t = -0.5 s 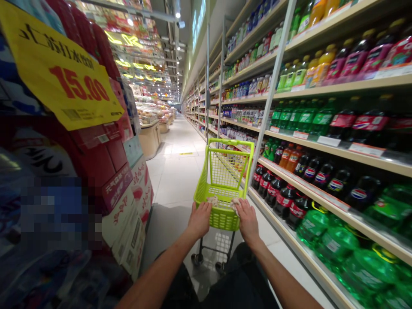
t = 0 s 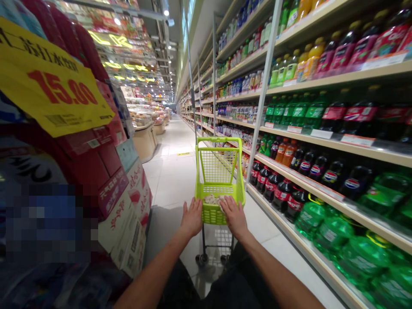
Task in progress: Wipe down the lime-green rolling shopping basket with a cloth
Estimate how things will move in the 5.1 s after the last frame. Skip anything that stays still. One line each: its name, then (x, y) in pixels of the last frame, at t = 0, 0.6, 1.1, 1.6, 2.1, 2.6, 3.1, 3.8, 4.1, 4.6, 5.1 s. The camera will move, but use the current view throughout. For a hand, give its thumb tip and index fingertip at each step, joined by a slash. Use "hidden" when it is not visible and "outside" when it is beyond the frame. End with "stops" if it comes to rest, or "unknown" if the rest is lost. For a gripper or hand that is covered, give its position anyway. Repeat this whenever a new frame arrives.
small whitish cloth: (223, 203) (239, 201) (244, 203) (231, 219) (213, 225) (231, 209) (242, 200) (244, 213) (231, 202) (212, 203) (208, 210)
left hand: (199, 218)/(202, 201) (202, 223)/(207, 204) (200, 222)/(206, 204) (198, 224)/(204, 205) (196, 230)/(199, 209) (209, 227)/(215, 207) (217, 225)/(223, 207) (208, 221)/(215, 204) (210, 223)/(215, 206) (205, 220)/(207, 203) (199, 222)/(203, 205)
right hand: (230, 210)/(221, 202) (238, 206)/(232, 199) (250, 217)/(241, 208) (238, 226)/(228, 217) (219, 228)/(211, 223) (239, 219)/(230, 213) (249, 213)/(240, 204) (254, 221)/(243, 210) (238, 210)/(230, 204) (221, 212)/(212, 207) (219, 213)/(210, 208)

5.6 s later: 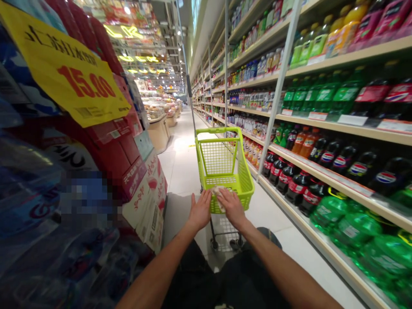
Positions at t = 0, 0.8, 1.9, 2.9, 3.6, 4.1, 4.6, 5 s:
lime-green rolling shopping basket: (223, 173) (226, 173) (229, 171) (229, 172) (224, 177) (221, 180) (218, 179) (217, 180)
small whitish cloth: (219, 193) (223, 194) (224, 196) (246, 205) (208, 178) (195, 175) (190, 176) (195, 178)
left hand: (208, 210)/(211, 194) (210, 211)/(213, 194) (220, 196)/(226, 192) (241, 201)/(245, 200) (207, 178)/(212, 173) (191, 176)/(196, 169) (188, 174)/(192, 167) (194, 177)/(198, 170)
right hand: (227, 201)/(220, 196) (231, 203)/(223, 196) (250, 202)/(243, 192) (261, 192)/(257, 188) (254, 198)/(251, 193) (244, 196)/(241, 188) stops

